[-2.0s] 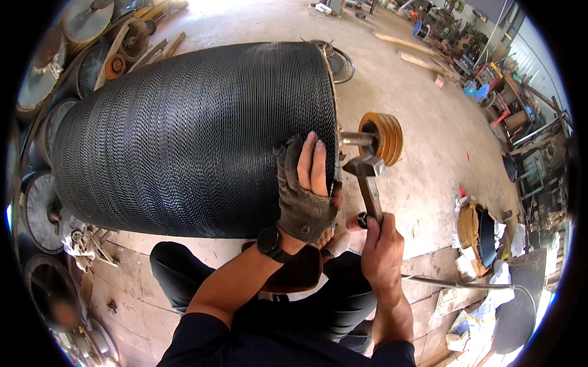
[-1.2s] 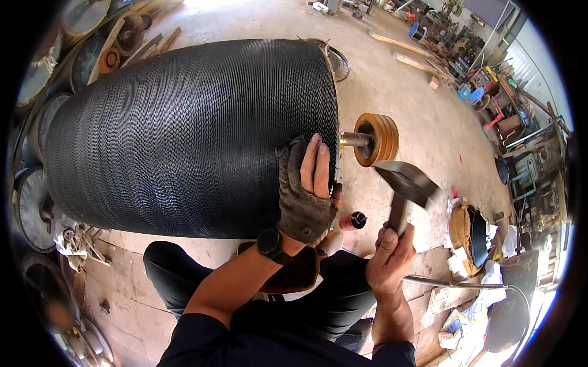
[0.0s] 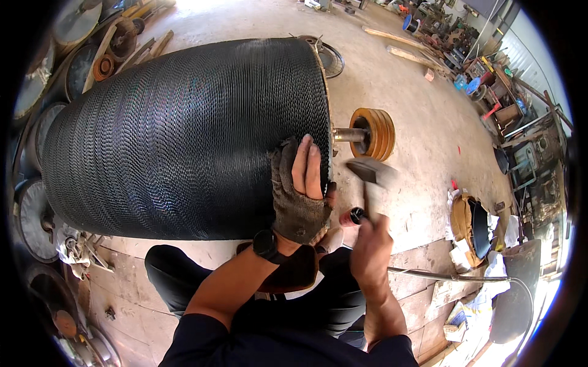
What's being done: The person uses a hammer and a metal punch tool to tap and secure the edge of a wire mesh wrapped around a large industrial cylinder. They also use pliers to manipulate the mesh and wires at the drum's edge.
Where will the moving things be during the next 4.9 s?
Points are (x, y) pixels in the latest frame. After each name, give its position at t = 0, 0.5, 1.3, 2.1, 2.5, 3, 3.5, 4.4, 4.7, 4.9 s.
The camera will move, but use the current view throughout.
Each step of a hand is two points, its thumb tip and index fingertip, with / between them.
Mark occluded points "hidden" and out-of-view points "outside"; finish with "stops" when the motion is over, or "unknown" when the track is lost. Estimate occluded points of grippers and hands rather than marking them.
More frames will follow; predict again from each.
hammer with wooden handle: (371, 191) (380, 203) (356, 190) (384, 215) (370, 196) (346, 194) (336, 189) (340, 194) (336, 194) (334, 193)
left hand: (330, 184)/(312, 144) (330, 184)/(312, 145) (327, 186)/(312, 147) (323, 183)/(311, 147) (328, 192)/(312, 158) (270, 274)/(268, 264) (258, 264)/(254, 258) (296, 257)/(294, 252) (304, 211)/(305, 194) (312, 200)/(315, 195)
right hand: (361, 219)/(364, 221) (366, 225)/(362, 226) (359, 221)/(353, 223) (361, 227)/(355, 223) (357, 220)/(355, 222) (322, 223)/(329, 221) (313, 220)/(327, 222) (317, 222)/(329, 221) (314, 223)/(326, 224) (312, 224)/(325, 226)

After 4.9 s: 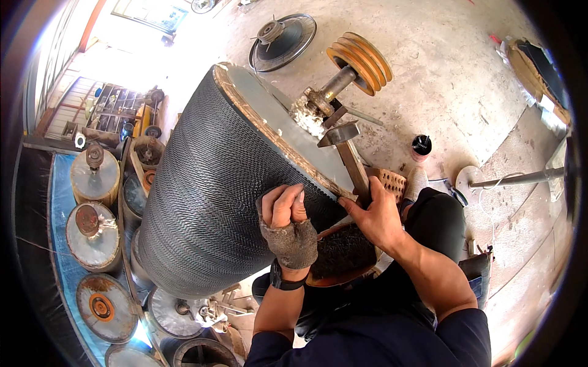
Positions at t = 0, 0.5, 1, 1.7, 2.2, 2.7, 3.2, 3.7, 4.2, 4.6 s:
hammer with wooden handle: (349, 156) (346, 156) (347, 156) (347, 155) (342, 159) (354, 176) (365, 177) stops
left hand: (300, 193)/(300, 187) (306, 192)/(291, 169) (306, 188)/(290, 160) (309, 186)/(296, 158) (315, 181)/(298, 149) (318, 180)/(292, 140) (321, 179)/(285, 139) (322, 178)/(283, 137) (325, 177)/(283, 136) (328, 189)/(284, 172)
right hand: (343, 202)/(362, 194) (341, 203)/(360, 191) (340, 200)/(362, 191) (340, 199)/(361, 191) (345, 198)/(362, 194) (372, 212)/(384, 203) (379, 210)/(391, 201) stops

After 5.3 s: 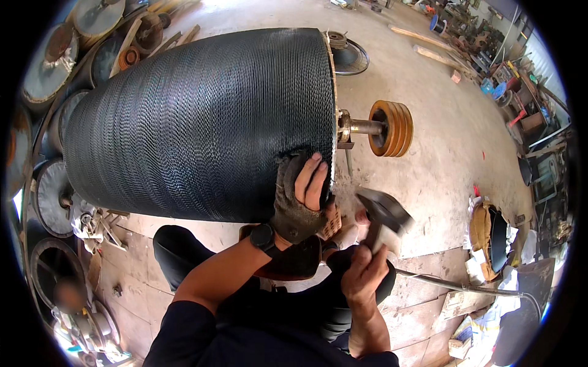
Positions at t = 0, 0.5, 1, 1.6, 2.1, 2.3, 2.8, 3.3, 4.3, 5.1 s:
hammer with wooden handle: (378, 229) (357, 202) (391, 238) (379, 221) (358, 200) (383, 216) (374, 209) (358, 190) (358, 190) (350, 191)
left hand: (330, 193)/(323, 162) (332, 196)/(325, 163) (332, 193)/(326, 160) (335, 191)/(324, 155) (339, 186)/(322, 147) (341, 188)/(325, 147) (339, 180)/(325, 142) (331, 175)/(326, 137) (306, 248)/(307, 237) (275, 261)/(279, 248)
right hand: (356, 243)/(365, 238) (356, 232)/(360, 233) (367, 242)/(363, 244) (361, 231)/(360, 232) (356, 225)/(357, 226) (366, 225)/(364, 229) (362, 227)/(358, 228) (354, 217)/(359, 215) (350, 212)/(348, 220) (341, 214)/(342, 219)

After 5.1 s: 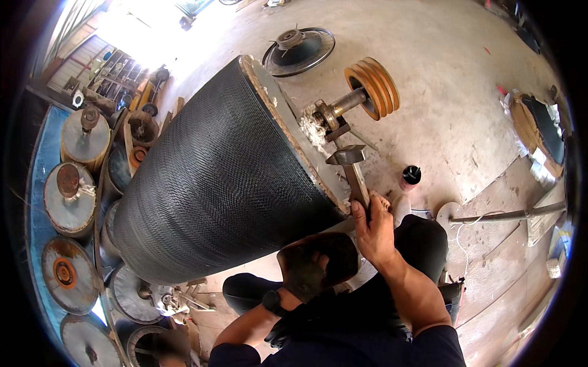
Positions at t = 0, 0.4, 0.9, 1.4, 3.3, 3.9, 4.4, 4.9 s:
hammer with wooden handle: (355, 176) (355, 175) (356, 177) (355, 178) (370, 201) (363, 187) (376, 200) (403, 216)
left hand: (326, 270)/(325, 256) (314, 240)/(318, 232) (301, 182)/(296, 164) (298, 183)/(290, 157) (319, 181)/(313, 134) (320, 180)/(310, 132) (302, 179)/(309, 161) (307, 178)/(311, 162)
right hand: (355, 204)/(363, 206) (353, 203)/(364, 210) (355, 204)/(365, 211) (354, 207)/(363, 213) (364, 223)/(372, 212) (365, 219)/(372, 208) (362, 221)/(369, 210) (379, 230)/(380, 216)

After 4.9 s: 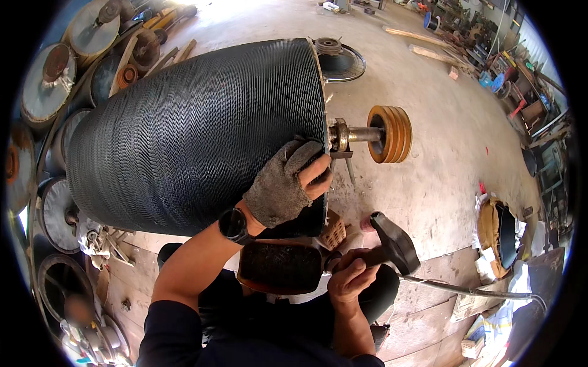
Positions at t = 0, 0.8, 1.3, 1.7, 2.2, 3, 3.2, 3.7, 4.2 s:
hammer with wooden handle: (379, 253) (350, 225) (346, 213) (354, 227) (349, 211) (375, 243) (347, 215) (345, 213) (416, 240)
left hand: (313, 185)/(326, 174) (311, 186)/(323, 175) (313, 185)/(324, 173) (314, 187)/(326, 175) (314, 186)/(325, 173) (313, 187)/(328, 174) (312, 186)/(327, 173) (307, 185)/(323, 173) (232, 101)/(223, 73)
right hand: (356, 258)/(358, 246) (341, 241)/(345, 241) (339, 237)/(347, 227) (339, 245)/(349, 234) (341, 235)/(345, 233) (353, 252)/(352, 246) (338, 239)/(346, 234) (335, 239)/(344, 228) (411, 258)/(413, 265)

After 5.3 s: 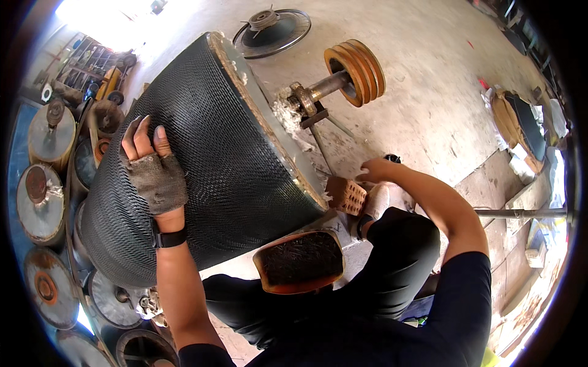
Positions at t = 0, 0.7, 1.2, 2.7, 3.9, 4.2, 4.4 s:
perforated red brick: (346, 195) (350, 196) (351, 200) (360, 203) stops
thin black wire strip: (324, 172) (324, 172) (334, 176) (333, 177) (348, 171) (350, 175) (349, 178)
left hand: (159, 128)/(149, 115) (167, 128)/(155, 118) (172, 133)/(160, 123) (166, 169)/(145, 159) (265, 230)/(243, 221) (248, 225)/(219, 216) (215, 176)/(186, 162)
right hand: (356, 182)/(361, 169) (347, 194)/(351, 179) (355, 199)/(349, 181) (359, 191)/(357, 189) (375, 178)/(371, 176) (381, 182)/(376, 180) (380, 187)/(377, 183)

